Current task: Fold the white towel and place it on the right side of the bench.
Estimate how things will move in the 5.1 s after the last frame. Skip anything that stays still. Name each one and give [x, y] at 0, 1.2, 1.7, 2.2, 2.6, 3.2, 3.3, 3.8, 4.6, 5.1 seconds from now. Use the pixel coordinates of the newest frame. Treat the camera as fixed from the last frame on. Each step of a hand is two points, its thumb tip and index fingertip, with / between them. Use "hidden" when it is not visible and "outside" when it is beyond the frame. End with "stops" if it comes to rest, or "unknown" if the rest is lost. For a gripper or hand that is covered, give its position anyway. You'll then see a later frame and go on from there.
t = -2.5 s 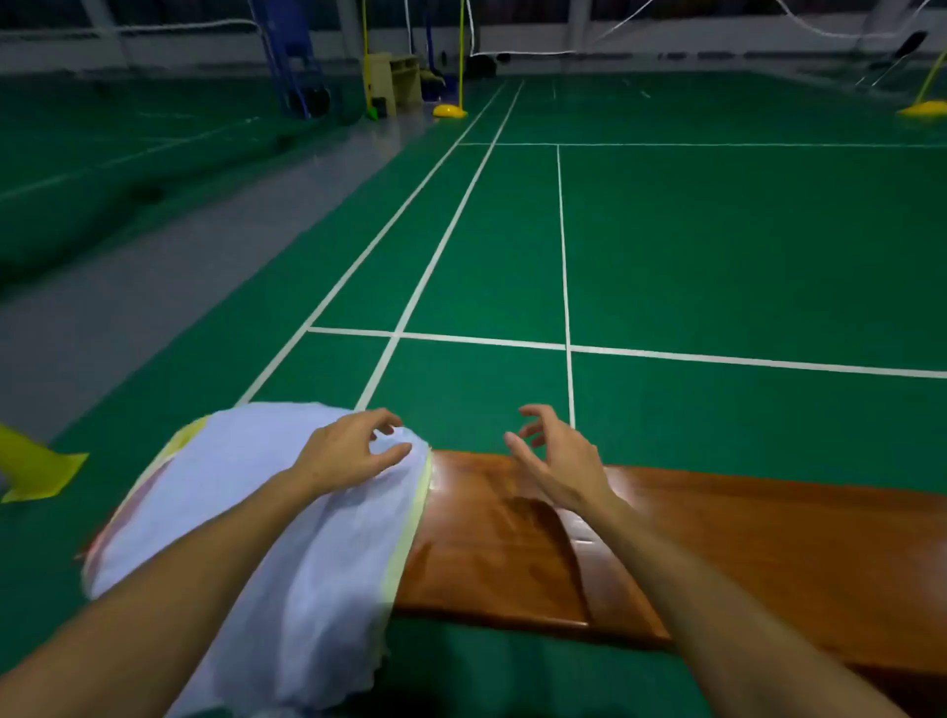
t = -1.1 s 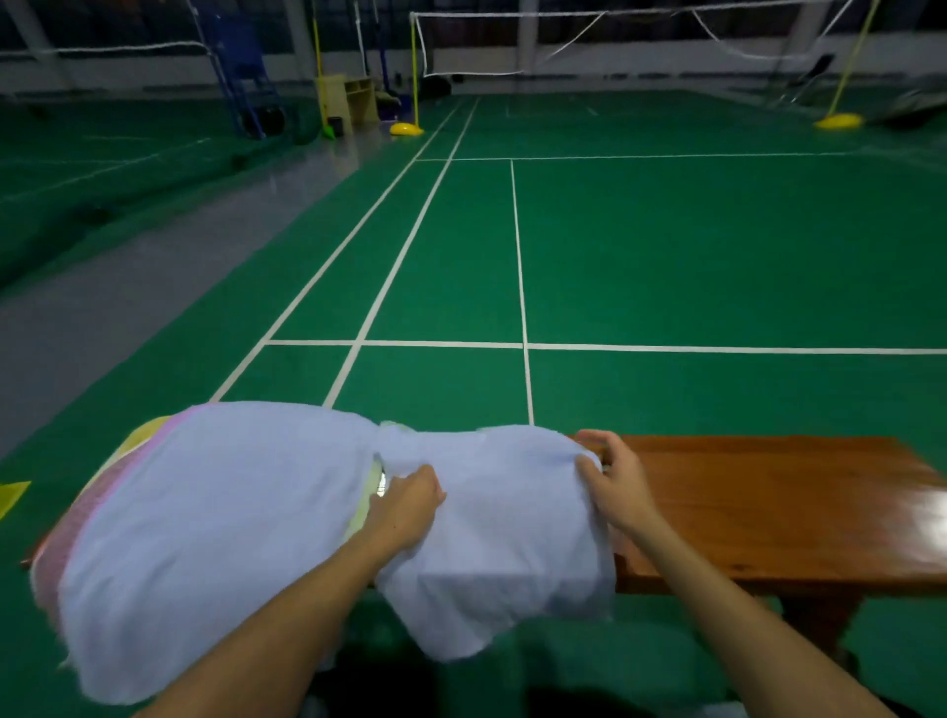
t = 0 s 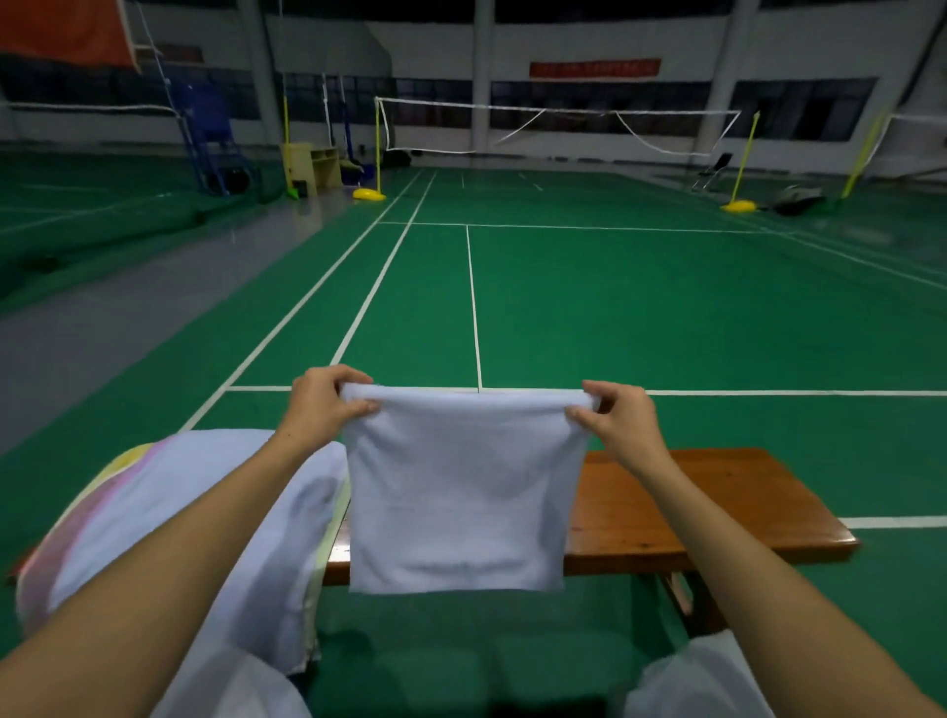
white towel: [462, 486] [469, 501] [467, 515] [450, 507] [459, 516] [444, 511] [441, 509] [439, 501] [469, 414] [474, 458]
left hand: [379, 407]/[368, 386] [402, 421]/[395, 428] [454, 479]/[452, 469] [498, 502]/[526, 477] [480, 496]/[484, 494] [467, 478]/[469, 469] [465, 475]/[466, 465] [443, 456]/[435, 453] [426, 356]/[420, 353] [434, 372]/[424, 365]
right hand: [569, 415]/[586, 390] [533, 423]/[538, 430] [552, 522]/[570, 529] [509, 523]/[498, 507] [517, 539]/[518, 532] [494, 482]/[496, 484] [489, 476]/[492, 479] [492, 470]/[493, 464] [512, 368]/[511, 358] [514, 381]/[520, 368]

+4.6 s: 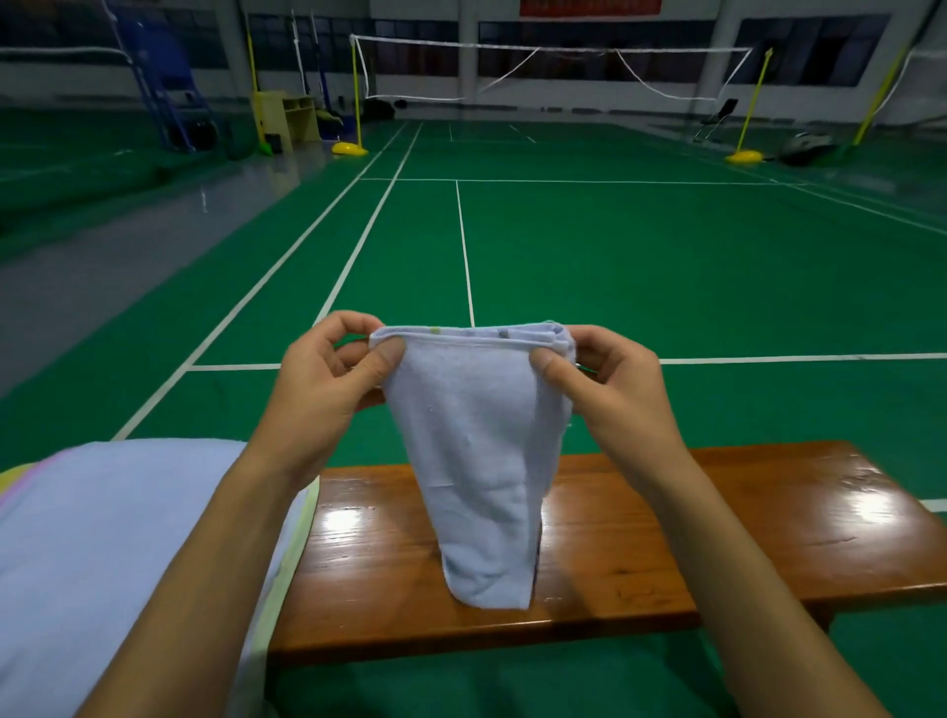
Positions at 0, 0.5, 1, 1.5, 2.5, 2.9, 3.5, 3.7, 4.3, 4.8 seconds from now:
white towel: [476, 452] [488, 532] [484, 569] [484, 576] [478, 538] [479, 533] [487, 574] [487, 557] [481, 555] [490, 550]
left hand: [399, 347]/[390, 341] [414, 374]/[397, 360] [431, 462]/[424, 419] [433, 600]/[443, 564] [437, 613]/[436, 587] [438, 588]/[440, 582] [443, 539]/[442, 530] [445, 499]/[441, 500] [464, 567]/[458, 506] [441, 574]/[442, 546]
right hand: [542, 361]/[539, 345] [546, 384]/[554, 361] [525, 448]/[540, 417] [531, 591]/[527, 581] [518, 604]/[510, 572] [522, 596]/[529, 591] [528, 532]/[522, 543] [536, 517]/[530, 517] [500, 561]/[502, 511] [540, 585]/[537, 546]

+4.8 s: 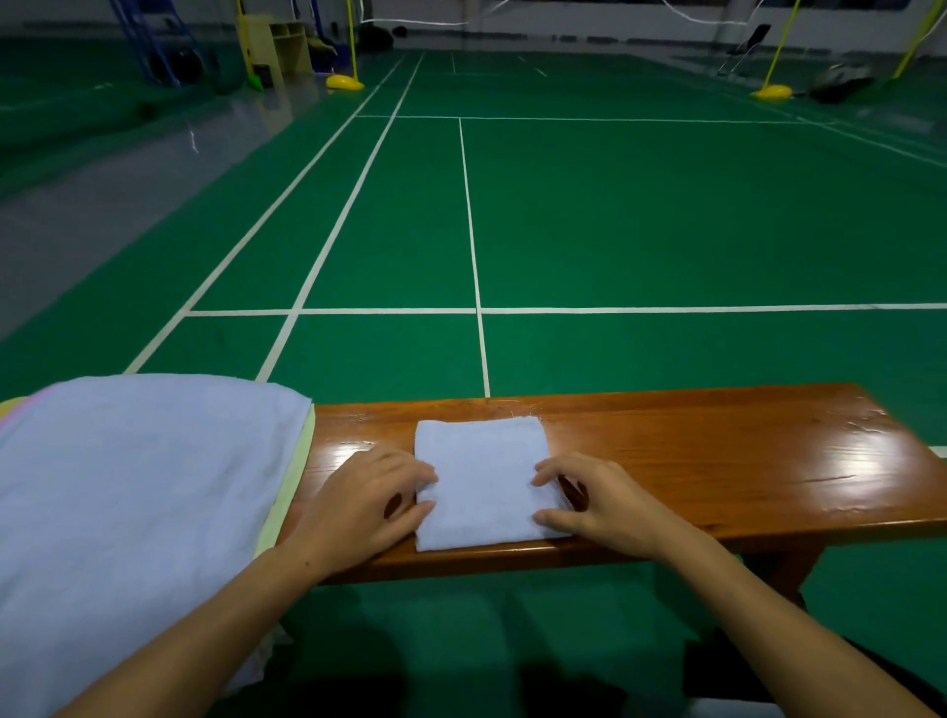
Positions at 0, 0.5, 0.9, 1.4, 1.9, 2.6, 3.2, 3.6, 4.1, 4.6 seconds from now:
white towel: [485, 483] [484, 476] [477, 463] [475, 486] [477, 486] [477, 495] [472, 503] [586, 493] [829, 466] [887, 441]
left hand: [435, 503]/[437, 478] [440, 542]/[442, 476] [426, 498]/[430, 473] [417, 455]/[417, 466] [418, 453]/[406, 452] [431, 463]/[426, 430] [463, 460]/[453, 448] [537, 435]/[512, 421] [781, 420]/[762, 393] [889, 458]/[866, 420]
right hand: [534, 515]/[532, 479] [535, 538]/[526, 484] [527, 501]/[527, 480] [525, 451]/[533, 466] [533, 444]/[554, 457] [506, 484]/[509, 472] [466, 524]/[485, 453] [602, 500]/[591, 448] [840, 477]/[831, 459] [904, 454]/[904, 442]

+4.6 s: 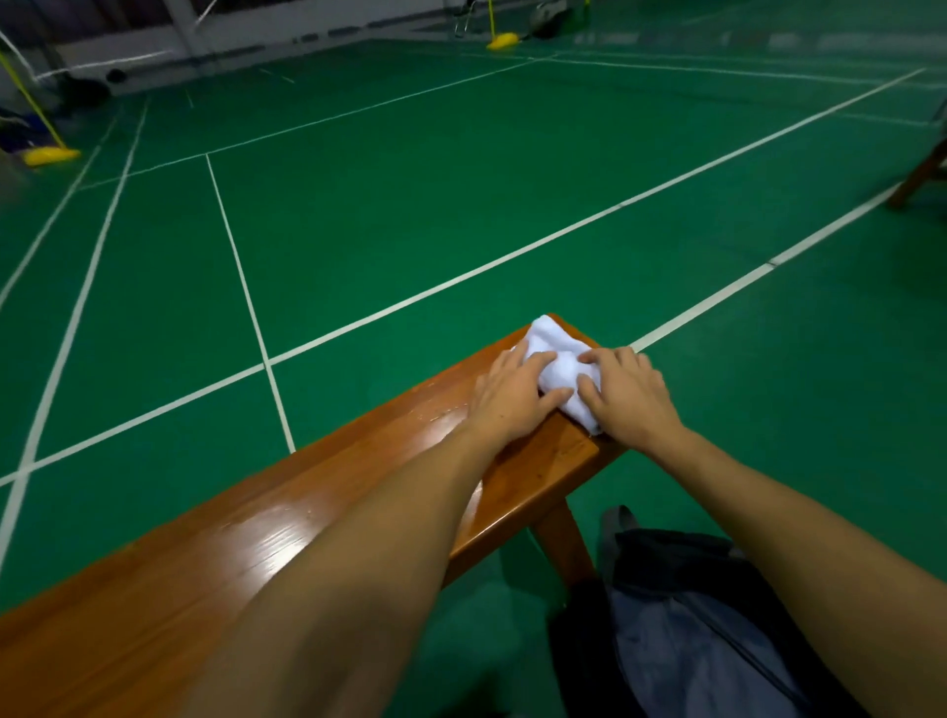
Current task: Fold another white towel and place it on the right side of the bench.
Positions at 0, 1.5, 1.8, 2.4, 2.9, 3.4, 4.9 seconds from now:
white towel: [564, 372] hidden hidden hidden [460, 421] stops
left hand: [571, 388]/[552, 354] outside outside outside outside outside outside
right hand: [583, 377]/[586, 361] outside outside outside outside [174, 611]/[165, 557] [30, 440]/[63, 381]

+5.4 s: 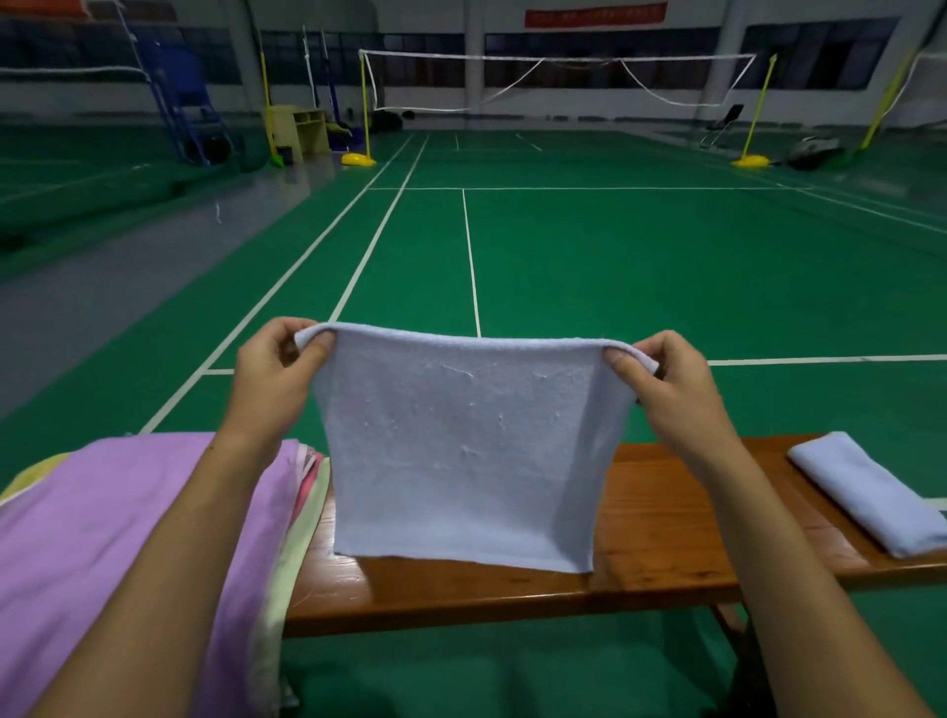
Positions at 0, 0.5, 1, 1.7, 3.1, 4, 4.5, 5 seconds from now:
white towel: [466, 447] [485, 509] [461, 519] [461, 539] [446, 553] [429, 537] [463, 462] [470, 411]
left hand: [330, 334]/[326, 334] [326, 345]/[319, 345] [360, 414]/[351, 420] [401, 466]/[398, 442] [481, 483]/[489, 481] [418, 458]/[425, 459] [425, 353]/[400, 347] [415, 328]/[401, 335]
right hand: [606, 350]/[628, 366] [641, 343]/[658, 361] [562, 414]/[562, 418] [584, 493]/[595, 489] [529, 550]/[543, 563] [496, 452]/[490, 444] [517, 364]/[519, 339] [534, 339]/[542, 333]

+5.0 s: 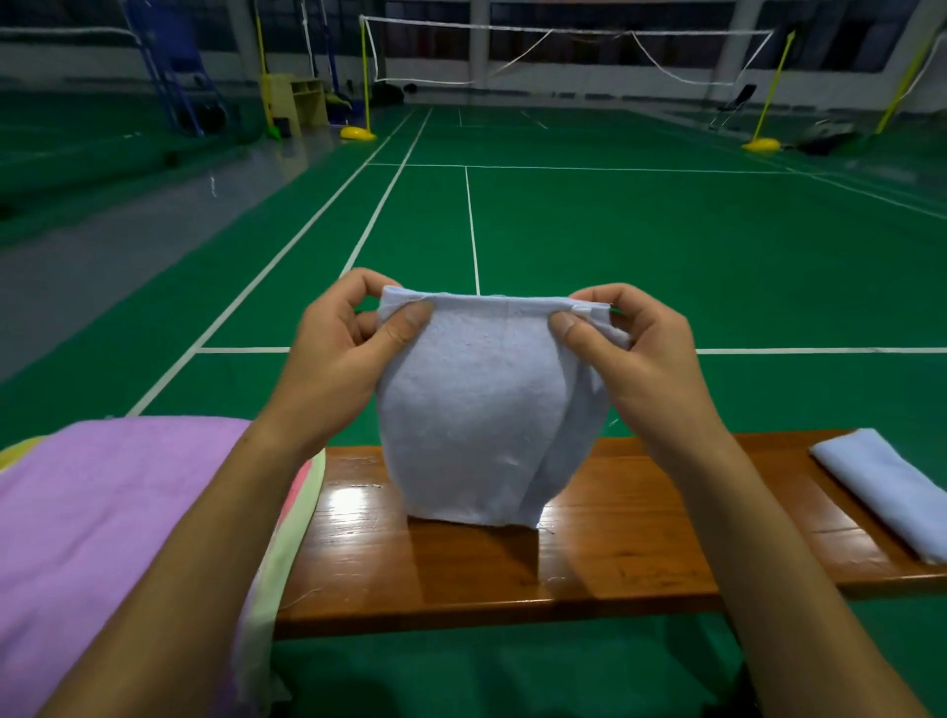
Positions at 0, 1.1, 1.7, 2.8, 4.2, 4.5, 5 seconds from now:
white towel: [485, 407] [484, 542] [485, 545] [475, 516] [479, 510] [474, 518] [476, 517]
left hand: [423, 309]/[406, 316] [422, 429]/[412, 411] [446, 584]/[432, 563] [436, 582]/[427, 566] [416, 444]/[410, 444] [458, 494]/[450, 455] [422, 530]/[416, 477]
right hand: [559, 324]/[567, 318] [521, 409]/[529, 400] [524, 560]/[522, 550] [515, 576]/[516, 552] [535, 456]/[537, 461] [506, 488]/[507, 457] [541, 512]/[533, 473]

